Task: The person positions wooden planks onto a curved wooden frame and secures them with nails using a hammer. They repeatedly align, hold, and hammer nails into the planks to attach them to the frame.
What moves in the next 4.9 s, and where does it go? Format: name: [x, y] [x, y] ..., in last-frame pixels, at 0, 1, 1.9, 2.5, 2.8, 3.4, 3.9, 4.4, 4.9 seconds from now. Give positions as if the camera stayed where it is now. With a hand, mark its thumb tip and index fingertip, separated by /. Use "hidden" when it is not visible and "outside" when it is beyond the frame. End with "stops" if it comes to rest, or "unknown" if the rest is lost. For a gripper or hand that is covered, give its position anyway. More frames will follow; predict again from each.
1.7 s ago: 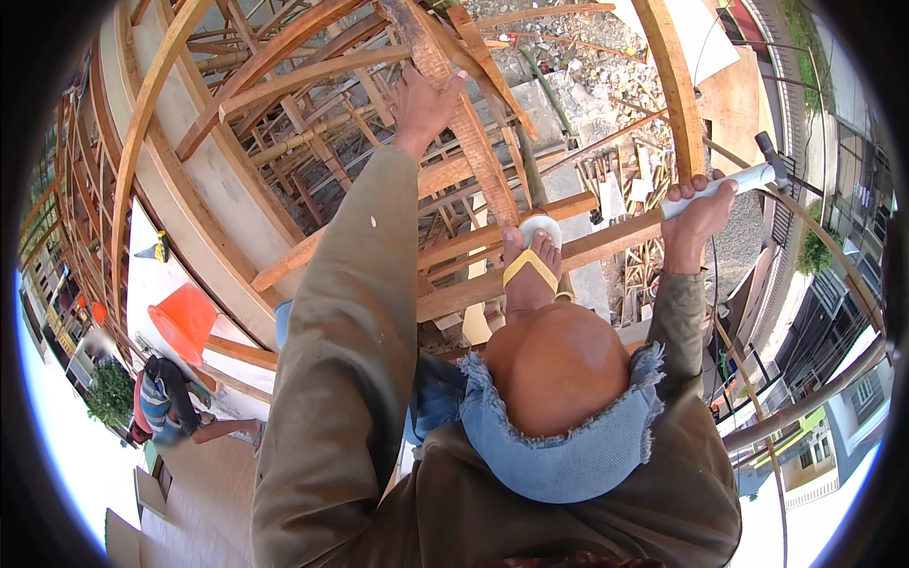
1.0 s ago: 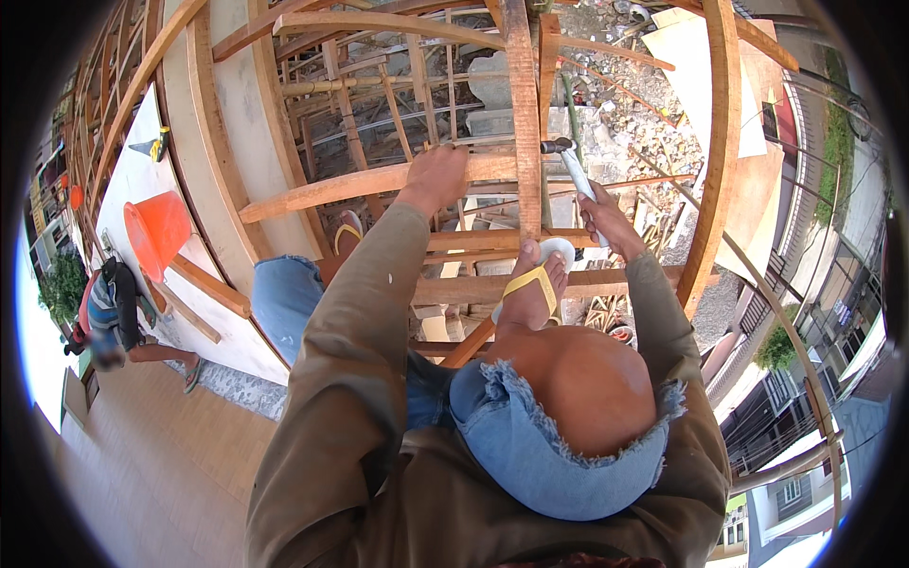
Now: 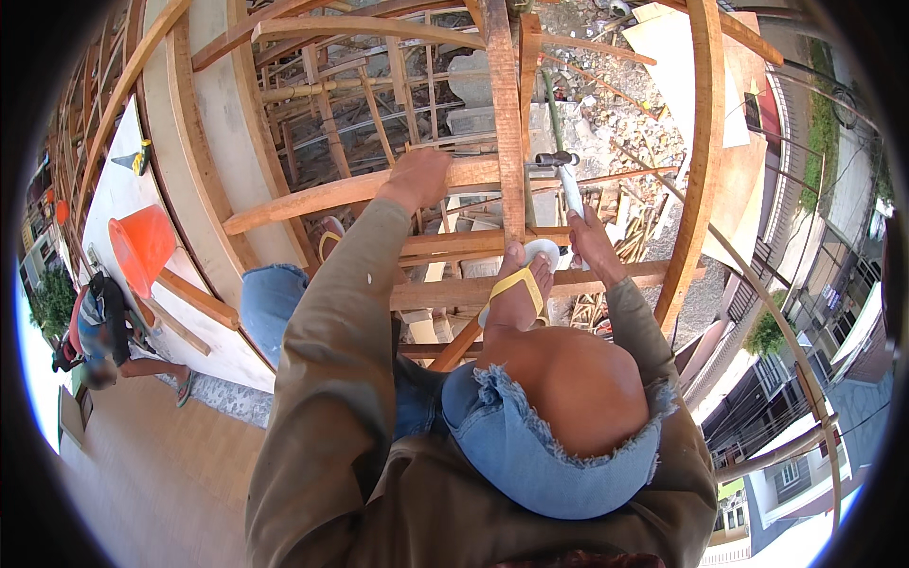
hammer with white handle: [571, 193] [629, 204] [597, 226] [609, 209] [707, 216] [585, 206] [621, 212] [616, 220] [553, 221]
right hand: [568, 217]/[568, 212] [614, 222]/[604, 225] [577, 235]/[565, 240] [584, 231]/[578, 239] [696, 231]/[677, 225] [577, 235]/[573, 243] [594, 227]/[587, 235] [580, 237]/[576, 249] [579, 247]/[574, 252]

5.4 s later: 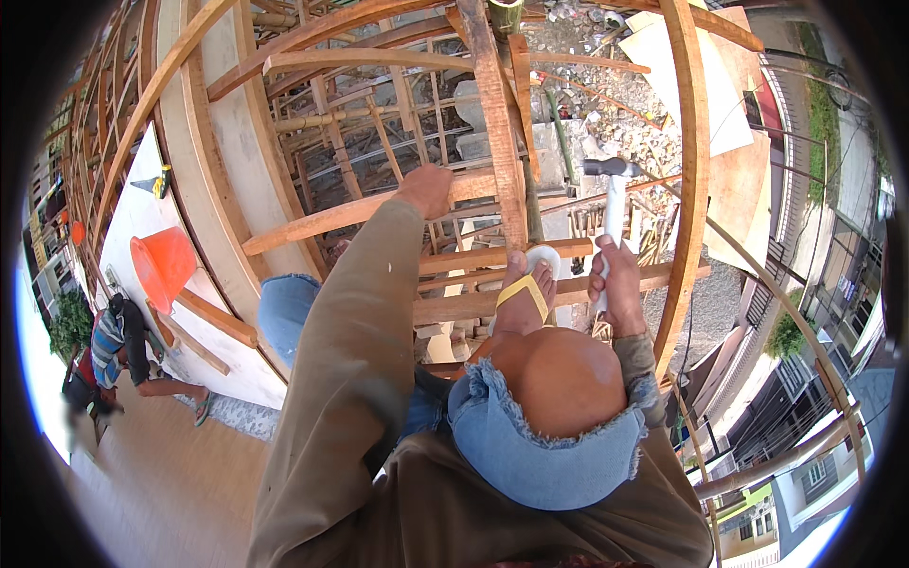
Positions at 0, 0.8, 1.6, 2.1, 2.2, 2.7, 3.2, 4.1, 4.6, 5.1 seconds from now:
hammer with white handle: [614, 213] [620, 211] [624, 164] [569, 171] [557, 176] [554, 172] [465, 209] [347, 185] [307, 160] [192, 154]
left hand: [438, 188]/[442, 175] [440, 197]/[444, 186] [476, 192]/[472, 176] [473, 199]/[456, 185] [468, 199]/[451, 185] [467, 189]/[449, 164] [378, 175]/[400, 170] [331, 221]/[341, 200] [273, 213]/[284, 204] [290, 266]/[280, 277]
right hand: [604, 237]/[596, 246] [611, 230]/[603, 236] [616, 188]/[616, 192] [568, 205]/[577, 210] [557, 210]/[571, 215] [553, 207]/[568, 215] [474, 246]/[489, 245] [373, 214]/[369, 122] [324, 172]/[320, 142] [180, 152]/[181, 126]

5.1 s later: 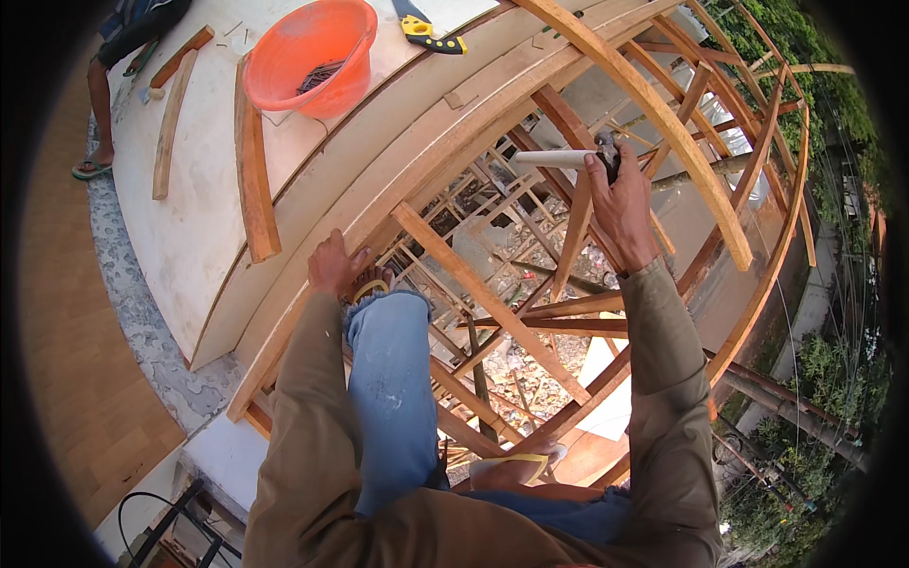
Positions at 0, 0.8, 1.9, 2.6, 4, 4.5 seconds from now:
hammer with white handle: [571, 159] hidden [548, 41] [546, 359] [616, 370] [613, 377]
left hand: [368, 252]/[342, 241] [364, 262]/[340, 243] [368, 258]/[345, 241] [353, 244]/[327, 211] [369, 269]/[349, 248] [366, 240]/[334, 219]
right hand: [587, 154]/[600, 141] outside [531, 43]/[548, 34] [540, 376]/[543, 345] [601, 377]/[603, 378] [601, 388]/[604, 389]

